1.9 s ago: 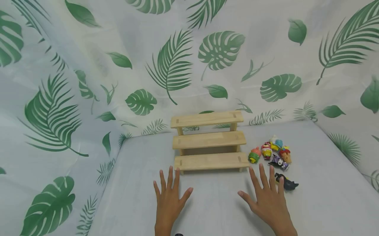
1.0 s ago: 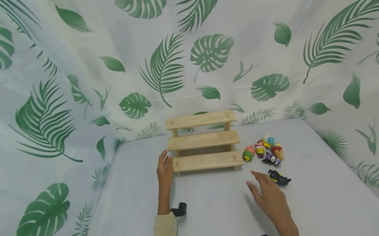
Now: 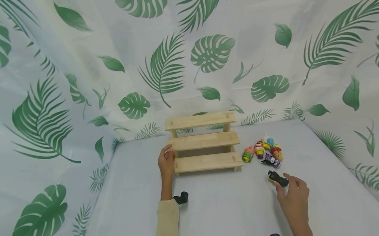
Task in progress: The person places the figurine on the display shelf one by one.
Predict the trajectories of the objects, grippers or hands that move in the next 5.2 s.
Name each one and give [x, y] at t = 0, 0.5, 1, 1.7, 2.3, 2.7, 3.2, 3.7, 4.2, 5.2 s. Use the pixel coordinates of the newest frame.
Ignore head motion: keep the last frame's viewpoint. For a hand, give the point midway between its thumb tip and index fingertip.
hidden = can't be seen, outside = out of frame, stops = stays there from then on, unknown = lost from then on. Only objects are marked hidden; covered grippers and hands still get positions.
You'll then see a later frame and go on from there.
black and yellow figurine: [278, 178] [276, 179] [278, 179] [278, 180] [271, 178] [267, 180] [255, 174] [247, 168] [234, 151] [194, 117]
right hand: [287, 179] [282, 180] [284, 179] [282, 180] [271, 174] [277, 169] [259, 166] [251, 165] [238, 149] [199, 118]

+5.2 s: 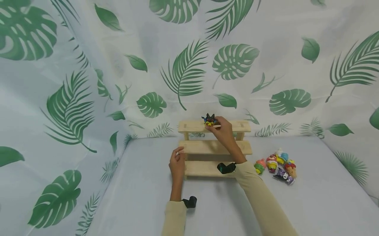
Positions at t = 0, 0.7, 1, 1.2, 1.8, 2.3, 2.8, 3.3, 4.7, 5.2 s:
black and yellow figurine: [210, 121] [198, 121] [196, 120] stops
right hand: [214, 124] [203, 122] [201, 122] [200, 122] [201, 123] [201, 123] [202, 123] [205, 124] [265, 157] [302, 166]

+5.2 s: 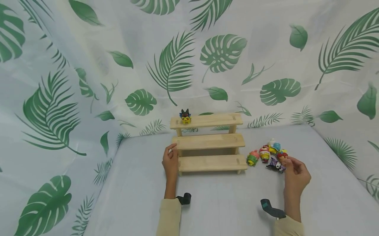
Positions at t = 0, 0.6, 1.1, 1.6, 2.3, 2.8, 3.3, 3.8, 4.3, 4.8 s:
red and yellow figurine: [283, 155] [283, 155] [283, 155] [283, 156] [283, 156] [289, 152] [284, 141] [267, 135] [247, 122] [228, 114]
right hand: [293, 156] [298, 165] [297, 162] [293, 159] [291, 160] [297, 153] [291, 140] [271, 136] [250, 122] [232, 113]

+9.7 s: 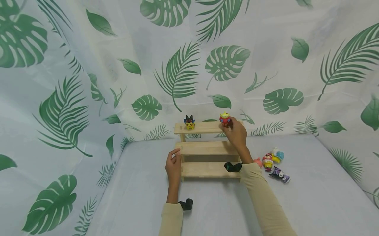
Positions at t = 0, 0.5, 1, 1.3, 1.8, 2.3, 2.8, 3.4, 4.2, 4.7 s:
right hand: [231, 122] [231, 122] [237, 127] [246, 137] [264, 155] [268, 165] [265, 166] [263, 164] [266, 167] [272, 157]

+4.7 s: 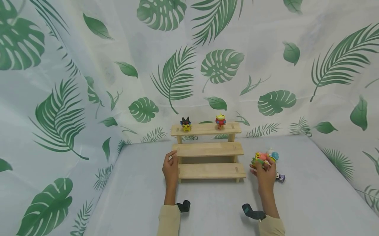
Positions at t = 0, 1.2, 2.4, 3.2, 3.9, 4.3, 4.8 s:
pink and green figurine: [259, 159] [241, 150] [194, 144] [187, 145] stops
right hand: [267, 158] [248, 150] [201, 146] [194, 145] stops

